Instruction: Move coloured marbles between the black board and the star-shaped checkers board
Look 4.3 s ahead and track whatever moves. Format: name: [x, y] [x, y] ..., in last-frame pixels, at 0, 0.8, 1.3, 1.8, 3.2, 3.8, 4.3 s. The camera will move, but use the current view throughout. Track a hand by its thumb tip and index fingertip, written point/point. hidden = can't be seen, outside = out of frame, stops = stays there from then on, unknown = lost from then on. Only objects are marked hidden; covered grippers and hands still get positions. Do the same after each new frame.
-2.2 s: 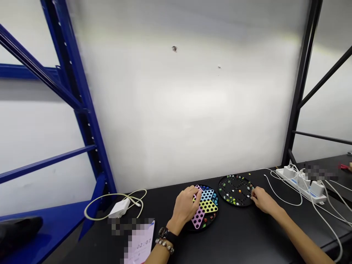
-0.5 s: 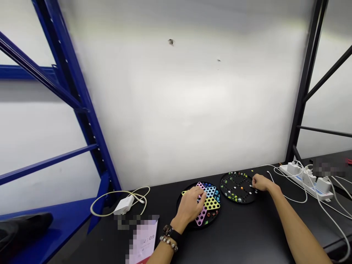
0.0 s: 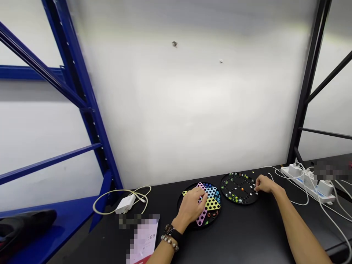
left hand: [206, 192]/[205, 201] [207, 193]/[205, 202] [205, 190]/[205, 199] [203, 206]/[204, 212] [205, 222]/[212, 221] [200, 196]/[199, 198] [198, 197]/[197, 199]

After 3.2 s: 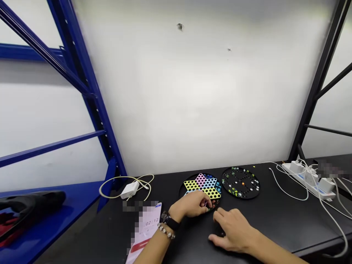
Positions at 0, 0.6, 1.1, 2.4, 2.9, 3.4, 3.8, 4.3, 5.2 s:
handful of yellow-green glass marbles: hidden hidden hidden hidden hidden [234, 187] [234, 188] [236, 175] hidden
left hand: [206, 211]/[212, 210] [201, 187]/[200, 188] [199, 188]/[198, 189] [203, 188]/[204, 185] [205, 188]/[204, 187] [206, 189]/[204, 189] [206, 189]/[208, 186] stops
right hand: [213, 230]/[218, 222] [203, 198]/[207, 202] [198, 215]/[197, 209] [237, 177]/[233, 174] [233, 193]/[234, 189] [234, 197]/[233, 193] [235, 196]/[233, 192] [233, 172]/[232, 175] [224, 194]/[228, 195]

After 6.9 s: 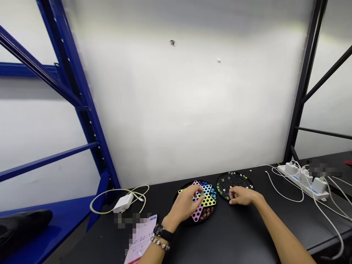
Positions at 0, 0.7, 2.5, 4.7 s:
left hand: [203, 196]/[203, 195] [202, 197]/[203, 196] [202, 197]/[202, 195] [189, 183]/[189, 181]
right hand: [231, 204]/[233, 201] [221, 193]/[221, 193] [248, 168]/[246, 174] unknown

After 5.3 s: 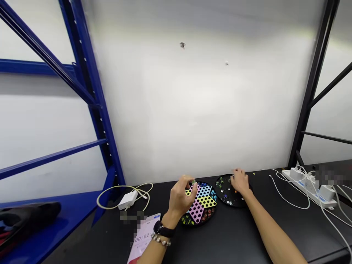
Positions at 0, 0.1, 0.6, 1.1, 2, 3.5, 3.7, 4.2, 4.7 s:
left hand: [194, 183]/[194, 182] [195, 183]/[194, 182] [207, 192]/[208, 191] [219, 197]/[224, 195] [209, 200]/[213, 203] stops
right hand: [232, 175]/[231, 171] [238, 176]/[237, 173] [236, 179]/[233, 174] [233, 178]/[232, 176] [233, 178]/[230, 175] [233, 171]/[233, 176] [236, 180]/[234, 177] [244, 180]/[246, 183] [247, 193]/[252, 189]

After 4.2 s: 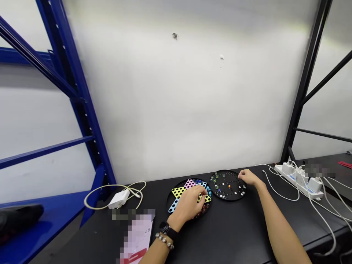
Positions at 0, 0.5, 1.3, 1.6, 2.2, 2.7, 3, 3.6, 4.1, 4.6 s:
handful of white glass marbles: hidden [241, 188] [225, 175] hidden hidden hidden [228, 188] hidden hidden hidden
left hand: [203, 195]/[205, 197] [203, 195]/[206, 198] [203, 196]/[206, 198] [202, 195]/[206, 197] [203, 190]/[207, 191] [212, 181]/[212, 180] [223, 182]/[221, 180] [241, 261]/[241, 246] [240, 254]/[239, 243] [232, 247]/[236, 242]
right hand: [238, 176]/[240, 179] [241, 188]/[246, 184] [224, 171]/[227, 178] [219, 190]/[223, 194] [217, 184]/[225, 197] [224, 173]/[230, 185] [224, 174]/[223, 185] [190, 187]/[199, 196] [166, 194]/[169, 194] [161, 204]/[164, 197]

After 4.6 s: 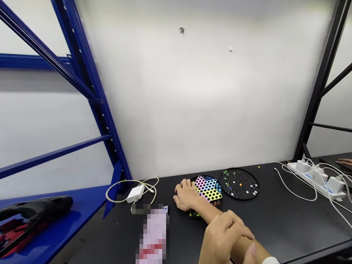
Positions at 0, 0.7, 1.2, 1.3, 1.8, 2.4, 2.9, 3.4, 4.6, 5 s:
left hand: [250, 245]/[253, 240] [237, 234]/[239, 230] [189, 196]/[189, 197] [187, 194]/[188, 193] [184, 186]/[185, 183] [184, 185]/[183, 183] [183, 183]/[183, 182] [181, 182]/[181, 181] [183, 184]/[182, 185] [183, 185]/[182, 186]
right hand: [174, 198]/[177, 192] [189, 175]/[190, 182] [234, 167]/[236, 172] [234, 168]/[236, 173] [223, 174]/[226, 171] [222, 175]/[223, 173] [223, 173]/[226, 177] [233, 163]/[236, 169] [225, 175]/[227, 175] [225, 174]/[228, 179]

